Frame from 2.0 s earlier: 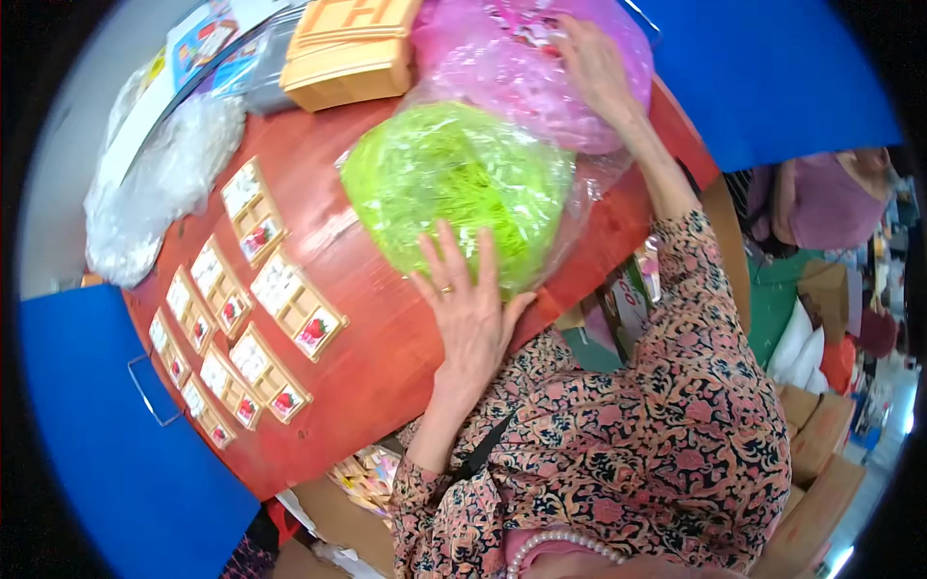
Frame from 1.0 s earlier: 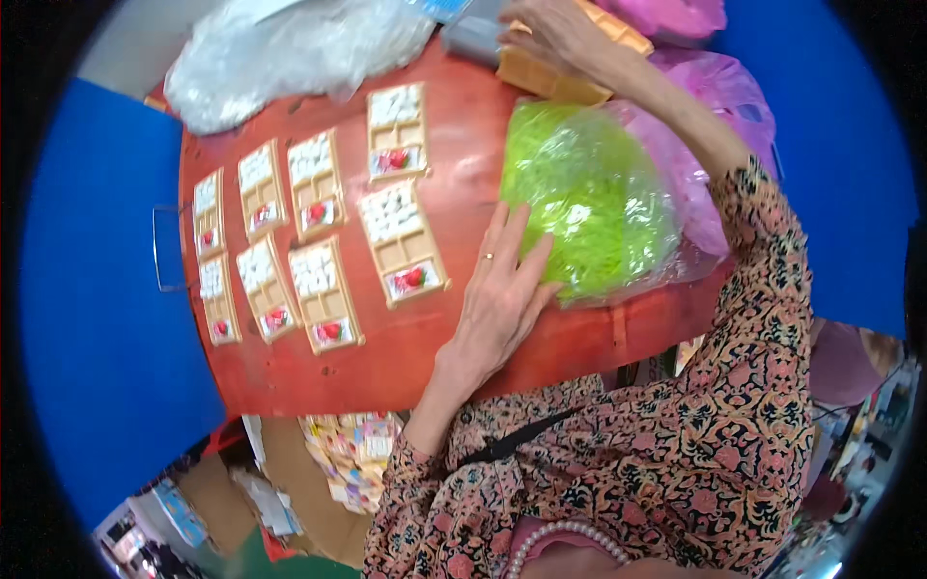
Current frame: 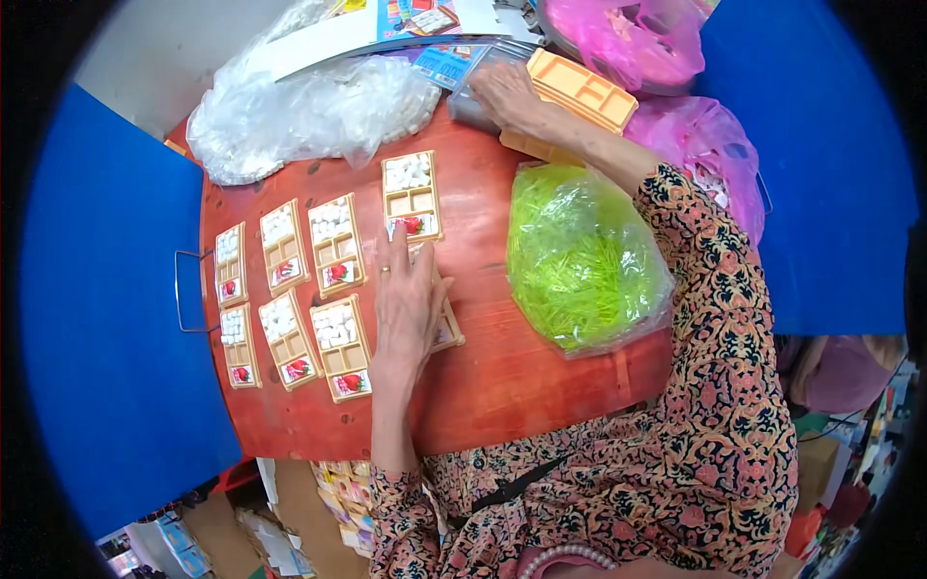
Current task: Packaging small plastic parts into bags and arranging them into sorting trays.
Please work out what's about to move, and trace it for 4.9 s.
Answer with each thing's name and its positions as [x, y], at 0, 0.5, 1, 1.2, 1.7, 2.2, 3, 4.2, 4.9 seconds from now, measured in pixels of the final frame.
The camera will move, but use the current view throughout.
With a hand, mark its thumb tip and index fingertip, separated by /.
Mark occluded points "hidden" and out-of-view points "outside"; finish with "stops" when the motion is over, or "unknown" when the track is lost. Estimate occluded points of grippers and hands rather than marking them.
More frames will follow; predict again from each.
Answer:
clear bag of white pieces: [307, 113] [307, 113] [307, 113] [307, 113] [307, 113] [307, 113] [307, 113] [311, 103] [337, 95]
clear plastic lid: hidden [486, 77] [400, 245] [386, 201] [398, 192] [417, 188] [426, 193] [421, 193] [428, 182]
left hand: [446, 279]/[431, 240] [459, 274]/[446, 237] [364, 268]/[380, 248] [376, 269]/[387, 264] [381, 240]/[403, 243] [387, 228]/[410, 235] [416, 231]/[404, 220] [378, 137]/[357, 122] [350, 74]/[345, 76]
right hand: [479, 92]/[482, 89] [475, 91]/[471, 82] [444, 233]/[450, 238] [455, 182]/[443, 173] [408, 141]/[412, 142] [408, 139]/[411, 130] [429, 146]/[425, 135] [414, 192]/[398, 170] [430, 195]/[413, 163]

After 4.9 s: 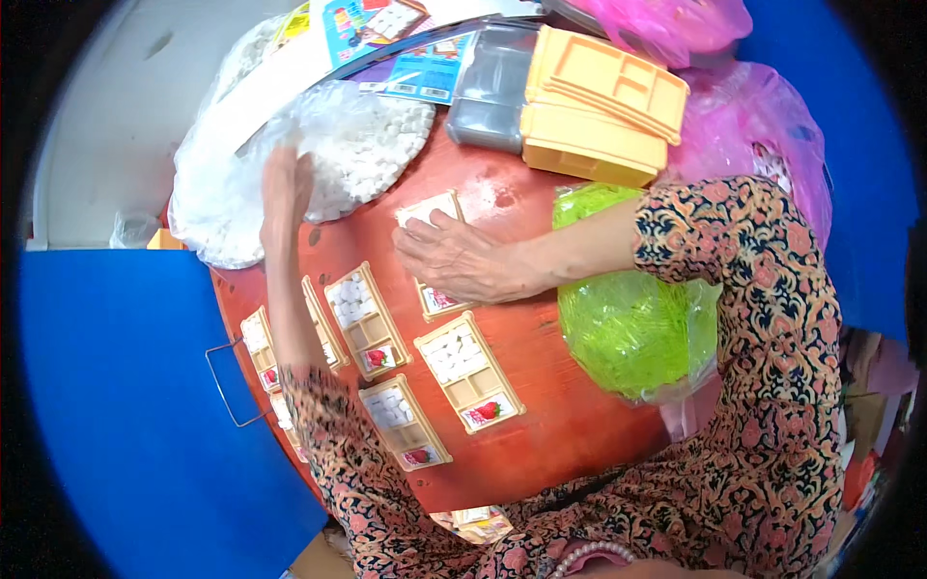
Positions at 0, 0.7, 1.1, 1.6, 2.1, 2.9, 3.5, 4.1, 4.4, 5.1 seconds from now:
clear bag of white pieces: [301, 166] [272, 179] stops
stack of clear plastic lids: hidden hidden hidden [455, 75] [419, 57] [346, 397] [455, 400] [449, 403] [460, 420] [440, 441]
left hand: [301, 155]/[296, 158] [453, 110]/[436, 122] [437, 100]/[439, 109] [440, 81]/[441, 82] [377, 86]/[385, 88] [333, 438]/[327, 430] [458, 455]/[429, 403] [453, 454]/[427, 402] [460, 470]/[440, 423] [490, 478]/[456, 427]
right hand: [440, 277]/[408, 249] [425, 279]/[403, 261] [423, 273]/[400, 257] [424, 272]/[410, 258] [422, 271]/[413, 254] [447, 187]/[450, 172] [439, 140]/[438, 133] [472, 141]/[472, 139] [475, 136]/[472, 133] [444, 121]/[452, 110]

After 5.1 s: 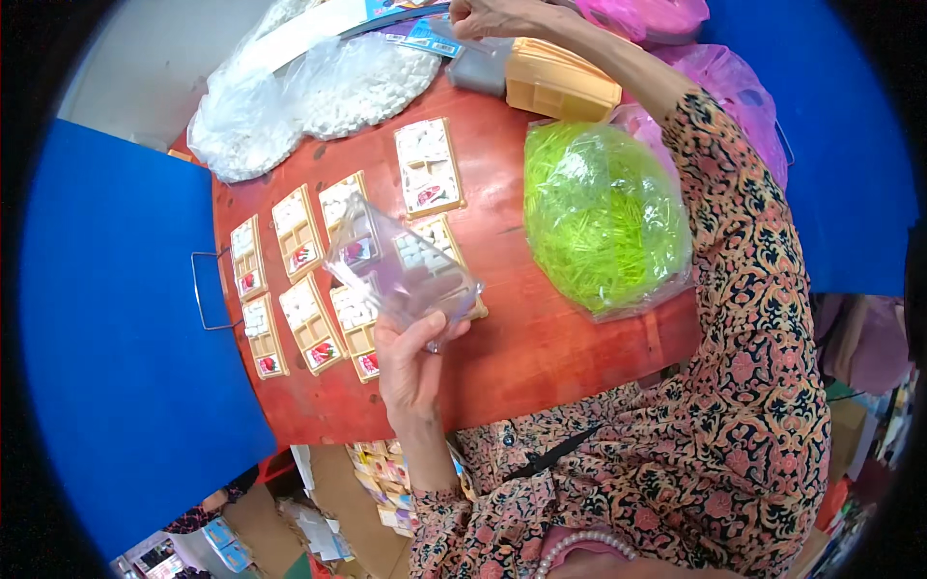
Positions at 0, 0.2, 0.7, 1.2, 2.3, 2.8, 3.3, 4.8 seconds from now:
stack of clear plastic lids: [403, 271] [404, 249] [394, 288] [407, 299] [405, 324] [424, 308] [427, 307] [438, 312]
left hand: [444, 317]/[420, 269] [438, 296]/[419, 242] [356, 319]/[397, 270] [373, 317]/[419, 273] [425, 356]/[427, 294] [473, 325]/[451, 283] [418, 315]/[424, 282] [377, 326]/[392, 280]
right hand: [467, 32]/[474, 29] [442, 89]/[443, 89] [457, 327]/[449, 322] [460, 339]/[464, 326] [408, 310]/[412, 315] [426, 305]/[444, 304] [491, 283]/[508, 281] [468, 290]/[479, 298]

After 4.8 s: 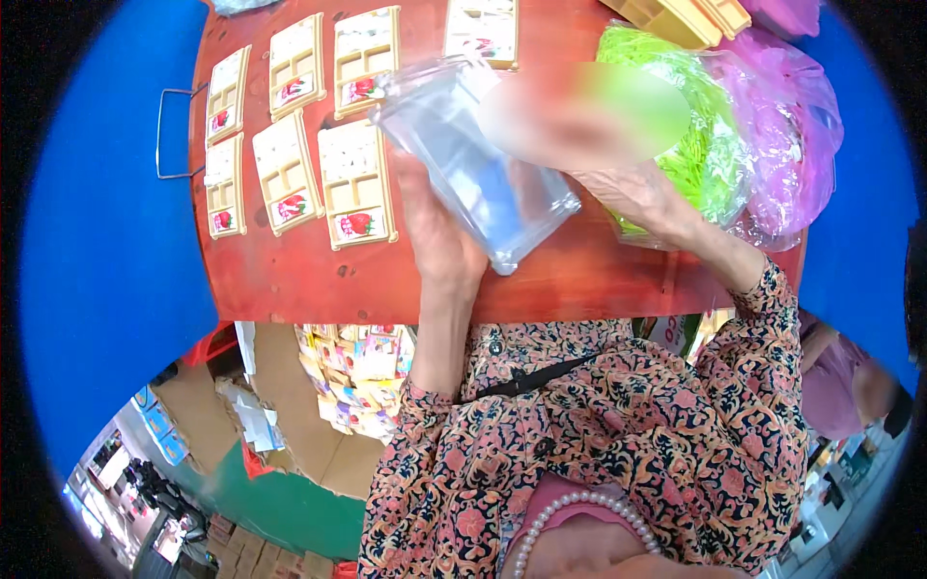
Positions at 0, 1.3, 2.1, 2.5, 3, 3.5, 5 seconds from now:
stack of clear plastic lids: [475, 162] [487, 203] [445, 203] [445, 219] [431, 210] [390, 223] [373, 174]
clear plastic lid: hidden hidden hidden hidden [461, 178] [387, 6] outside
left hand: [388, 160]/[413, 116] [431, 164]/[469, 167] [409, 169]/[446, 137] [396, 189]/[431, 175] [397, 181]/[451, 138] [342, 204]/[382, 147] [325, 157]/[359, 121]
right hand: [528, 142]/[532, 160] [462, 149]/[455, 158] [431, 146]/[431, 155] [420, 159]/[415, 167] [444, 133]/[449, 148] outside outside

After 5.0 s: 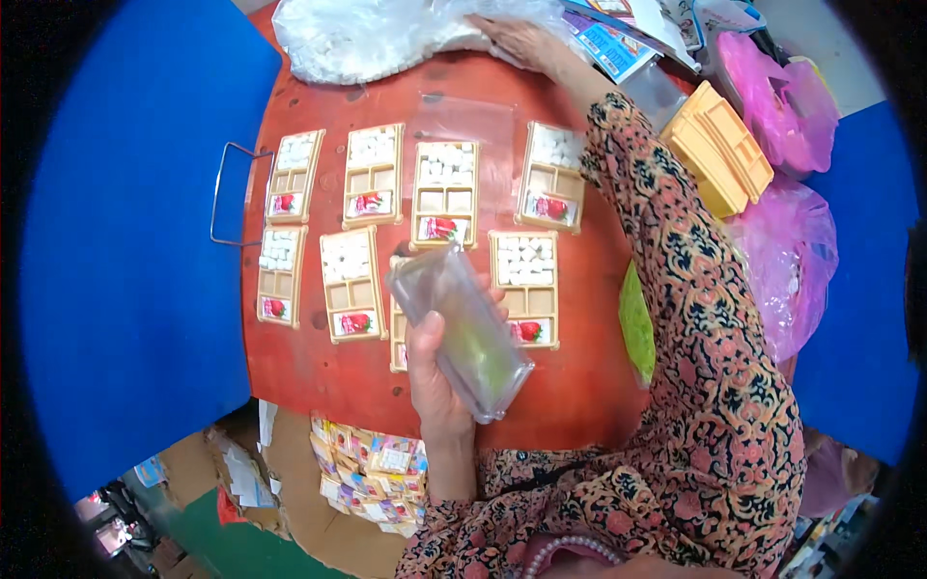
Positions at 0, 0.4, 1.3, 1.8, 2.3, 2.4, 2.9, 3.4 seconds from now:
clear bag of white pieces: [406, 32] hidden hidden hidden [442, 81] stops
stack of clear plastic lids: [461, 333] [455, 346] [452, 387] [446, 341] [473, 341] [476, 341] [497, 348] [493, 371]
clear plastic lid: hidden hidden hidden [569, 313] [611, 194] [606, 199] [610, 218] [610, 218]
left hand: [429, 318]/[443, 275] [422, 336]/[430, 295] [433, 366]/[440, 326] [407, 326]/[439, 279] [440, 323]/[462, 281] [440, 323]/[464, 281] [491, 327]/[477, 276] [481, 353]/[477, 301]
right hand: [478, 48]/[462, 24] [464, 184]/[475, 183] [426, 351]/[427, 354] [590, 239]/[593, 252] [599, 138]/[610, 149] [592, 140]/[606, 149] [489, 291]/[496, 299] [469, 340]/[469, 345]

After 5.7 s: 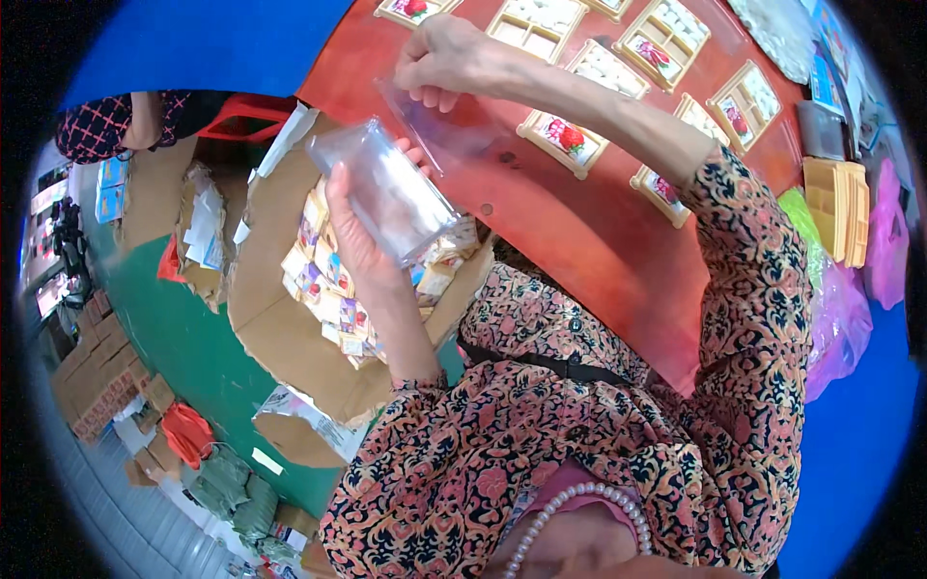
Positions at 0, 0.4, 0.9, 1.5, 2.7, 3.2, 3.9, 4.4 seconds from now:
stack of clear plastic lids: [388, 193] [401, 183] [435, 145] [372, 146] [464, 111] [491, 116] [540, 120] [530, 111]
clear plastic lid: [442, 123] [404, 76] stops
left hand: [336, 163]/[376, 137] [351, 153]/[393, 138] [384, 111]/[468, 113] [308, 121]/[370, 85] [388, 71]/[466, 55] [439, 64]/[513, 103] [488, 71]/[555, 71] [489, 63]/[554, 82]
right hand: [405, 86]/[420, 94] [385, 207]/[399, 207] [429, 152]/[428, 171] outside outside/[483, 7] [490, 133]/[490, 156] [545, 137]/[543, 156] [572, 114]/[566, 134]

